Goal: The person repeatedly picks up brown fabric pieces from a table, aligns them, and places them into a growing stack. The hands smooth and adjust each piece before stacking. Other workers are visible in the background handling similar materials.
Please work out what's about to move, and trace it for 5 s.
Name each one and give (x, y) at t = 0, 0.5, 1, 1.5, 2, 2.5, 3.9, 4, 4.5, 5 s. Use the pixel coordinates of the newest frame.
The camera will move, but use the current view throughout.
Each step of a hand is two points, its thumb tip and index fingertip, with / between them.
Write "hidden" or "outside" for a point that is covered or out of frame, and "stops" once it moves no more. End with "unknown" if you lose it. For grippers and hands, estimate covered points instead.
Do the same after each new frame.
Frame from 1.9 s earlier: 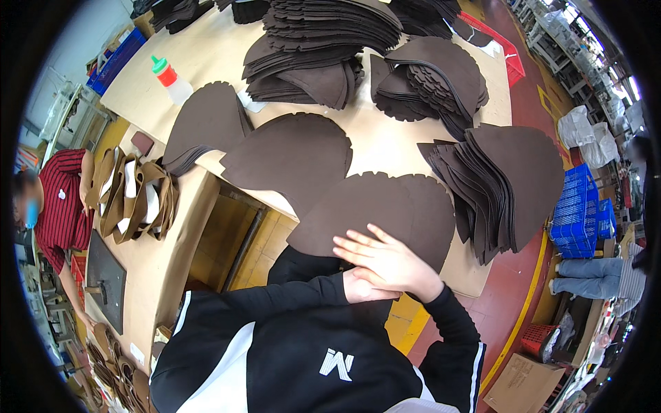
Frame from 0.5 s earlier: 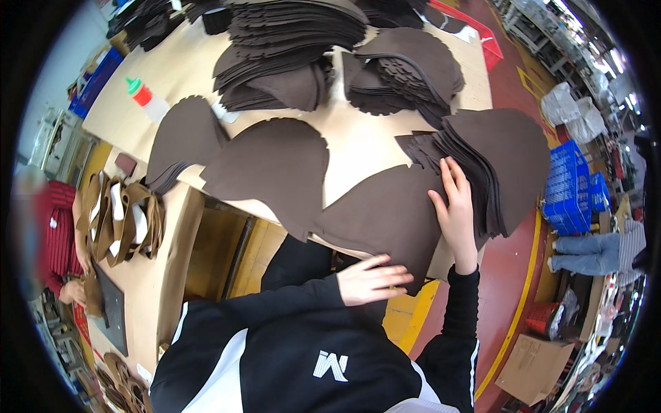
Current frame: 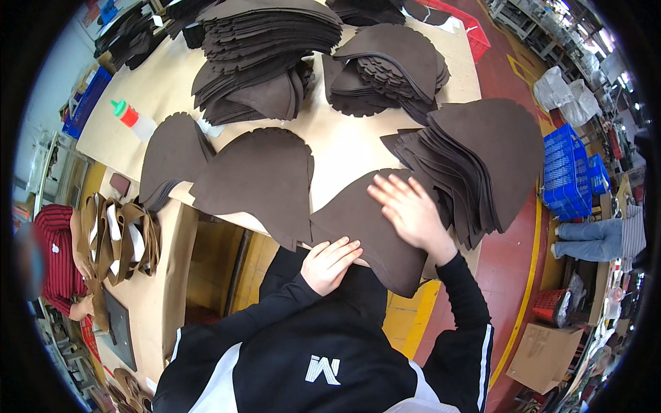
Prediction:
brown scalloped fabric piece: (372, 225) (386, 205) (380, 222) (372, 216) (383, 198) (372, 217) (180, 147) stops
brown scalloped fabric piece: hidden hidden hidden hidden hidden hidden (370, 188) (382, 186) (379, 201) (368, 227)
left hand: (347, 261)/(359, 249) (346, 262)/(359, 248) (338, 230)/(329, 206) (335, 227)/(325, 206) (330, 221)/(323, 207) (297, 209)/(301, 198) (292, 182)/(286, 174) (303, 180)/(297, 177) (319, 220)/(320, 205) (301, 229)/(303, 216)
right hand: (386, 209)/(373, 187) (354, 255)/(344, 224) (408, 192)/(409, 165) (375, 243)/(384, 202) (360, 254)/(356, 214) (416, 194)/(418, 162) (482, 261)/(496, 224) (482, 268)/(498, 228) (352, 240)/(345, 206) (395, 193)/(394, 161)

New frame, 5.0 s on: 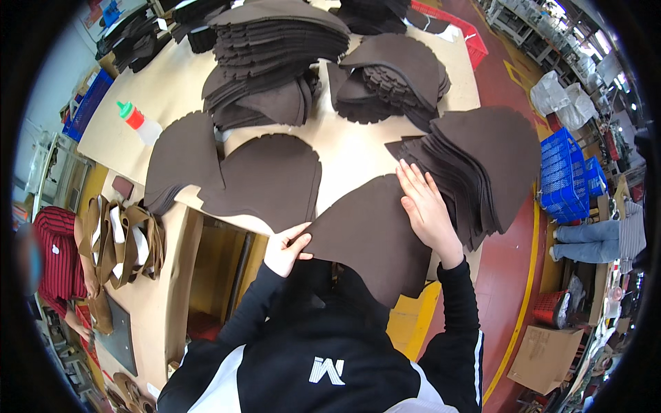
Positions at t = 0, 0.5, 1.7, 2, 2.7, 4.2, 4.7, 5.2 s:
brown scalloped fabric piece: (374, 232) (366, 236) (370, 236) (377, 224) (361, 236) (393, 184) (390, 203) (390, 190)
left hand: (308, 235)/(309, 222) (302, 246)/(303, 234) (302, 245)/(303, 231) (304, 244)/(304, 233) (306, 244)/(307, 230) (339, 219)/(383, 195) (328, 235)/(384, 216) (320, 235)/(377, 214)
right hand: (400, 199)/(399, 169) (405, 219)/(398, 196) (414, 222)/(414, 192) (340, 296)/(327, 261) (369, 232)/(357, 205) (489, 241)/(515, 194) (455, 283)/(448, 188) (375, 324)/(372, 249)

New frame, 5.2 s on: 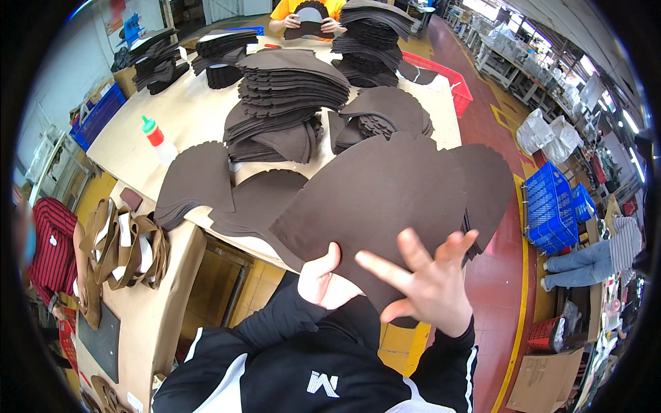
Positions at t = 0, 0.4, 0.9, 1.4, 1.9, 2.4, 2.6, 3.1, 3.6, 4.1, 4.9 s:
brown scalloped fabric piece: (377, 206) (374, 241) (373, 218) (365, 249) (373, 243) (363, 247) (357, 245) (357, 248) (364, 246) (415, 241) (415, 241)
stack of brown fabric pieces: (258, 201) (258, 201) (258, 201) (258, 201) (258, 201) (258, 201) (258, 201) (271, 211) (272, 210) (283, 203) (356, 303)
left hand: (321, 242)/(367, 227) (295, 247)/(360, 222) (265, 244)/(309, 236) (350, 277)/(358, 275) (343, 286)/(351, 288) (337, 266)/(347, 286) (344, 269)/(350, 287) (220, 222)/(202, 227) (238, 230)/(229, 225) (268, 213)/(258, 211) (264, 248)/(284, 217)
right hand: (368, 318)/(363, 252) (402, 233)/(433, 148) (313, 351)/(298, 285) (397, 239)/(399, 217) (331, 296)/(333, 258) (408, 255)/(411, 239) (372, 281)/(387, 250) (380, 281)/(411, 242) (379, 268)/(399, 247) (481, 219)/(513, 209) (400, 300)/(404, 291)

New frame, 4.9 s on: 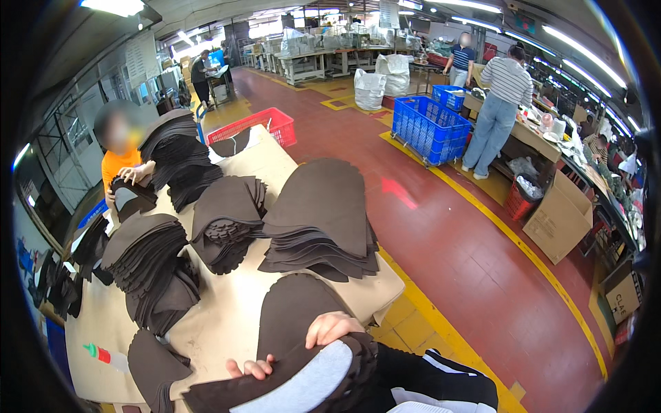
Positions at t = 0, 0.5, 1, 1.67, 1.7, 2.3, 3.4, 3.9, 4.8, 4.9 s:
brown scalloped fabric piece: (294, 308) (294, 308) (294, 308) (294, 308) (294, 308) (302, 316) (282, 312) (282, 320) (293, 334) (273, 334)
stack of brown fabric pieces: (294, 380) (291, 334) (285, 336) (279, 279) (283, 264) (315, 196) (317, 205) stops
left hand: (222, 385)/(211, 356) (271, 354)/(251, 340) (260, 341)/(236, 322) (250, 346)/(239, 330) (248, 344)/(240, 331) (258, 340)/(257, 333) (290, 354)/(264, 339) (268, 362)/(256, 349) (257, 364)/(252, 354) (234, 366)/(227, 357)
right hand: (325, 352)/(323, 342) (318, 328)/(319, 308) (313, 319)/(311, 292) (318, 299)/(320, 269) (323, 282)/(327, 252) (346, 209)/(356, 184) (309, 362)/(286, 332) (313, 387)/(280, 374) (296, 300)/(279, 288) (304, 290)/(289, 278)

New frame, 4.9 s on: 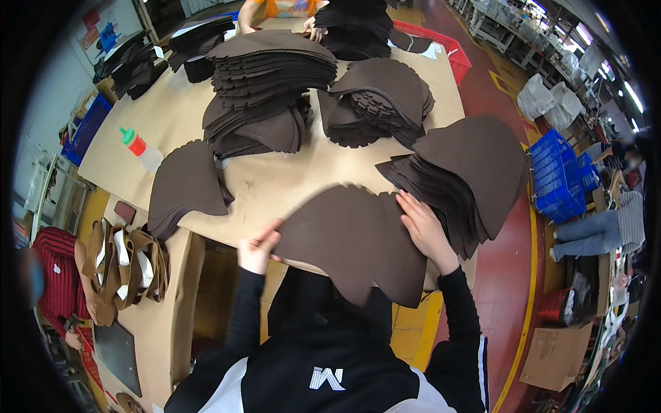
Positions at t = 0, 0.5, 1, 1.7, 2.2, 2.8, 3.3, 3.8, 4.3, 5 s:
brown scalloped fabric piece: (343, 235) (269, 204) (269, 204) hidden hidden hidden hidden hidden hidden hidden
brown scalloped fabric piece: (401, 263) (373, 241) (382, 255) (269, 204) (266, 204) (266, 204) (266, 204) hidden hidden hidden
brown scalloped fabric piece: hidden hidden hidden (385, 249) (386, 258) (390, 253) (368, 257) (267, 209) stops
brown scalloped fabric piece: hidden hidden hidden hidden hidden hidden hidden (382, 247) (384, 244) (370, 256)
left hand: (274, 234)/(274, 220) (329, 258)/(321, 235) (344, 265)/(336, 246) (291, 245)/(287, 223) (336, 265)/(331, 241) (337, 261)/(328, 241) (311, 241)/(316, 221) (294, 248)/(289, 225) (328, 254)/(327, 236) (312, 267)/(309, 250)
right hand: (401, 219)/(398, 197) (368, 247)/(360, 221) (414, 220)/(411, 205) (365, 267)/(354, 246) (371, 262)/(369, 235) (373, 275)/(366, 251) (414, 254)/(416, 229) (362, 267)/(353, 244) (360, 280)/(357, 249) (391, 249)/(404, 216)

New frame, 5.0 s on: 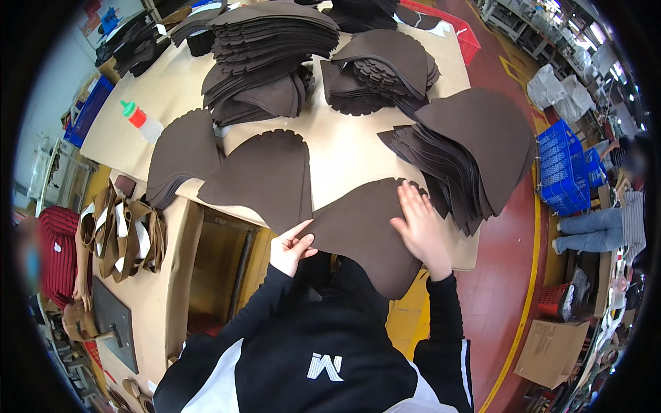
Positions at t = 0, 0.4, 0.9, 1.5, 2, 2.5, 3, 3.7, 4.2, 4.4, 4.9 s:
brown scalloped fabric piece: (263, 173) (263, 173) (263, 173) (263, 173) (263, 173) (263, 173) (263, 173) (263, 173) (263, 177) (251, 165) (359, 214)
brown scalloped fabric piece: (370, 227) (376, 224) (381, 221) (372, 222) (370, 233) (365, 217) (218, 155) (345, 216) (384, 221) (382, 217) (420, 216)
left hand: (310, 236)/(308, 219) (310, 237)/(308, 228) (303, 232)/(307, 228) (304, 232)/(308, 228) (322, 239)/(319, 226) (285, 219)/(287, 204) (165, 202)/(159, 187) (247, 223)/(252, 212) (276, 228)/(290, 203) (258, 200)/(263, 181) (317, 227)/(311, 200)
right hand: (391, 220)/(405, 186) (335, 310)/(328, 263) (335, 282)/(334, 232) (354, 265)/(368, 217) (385, 217)/(395, 179) (351, 300)/(336, 267) (390, 252)/(388, 224) (378, 265)/(427, 199) (412, 236)/(437, 205) (410, 233)/(434, 201) (411, 242)/(434, 212)

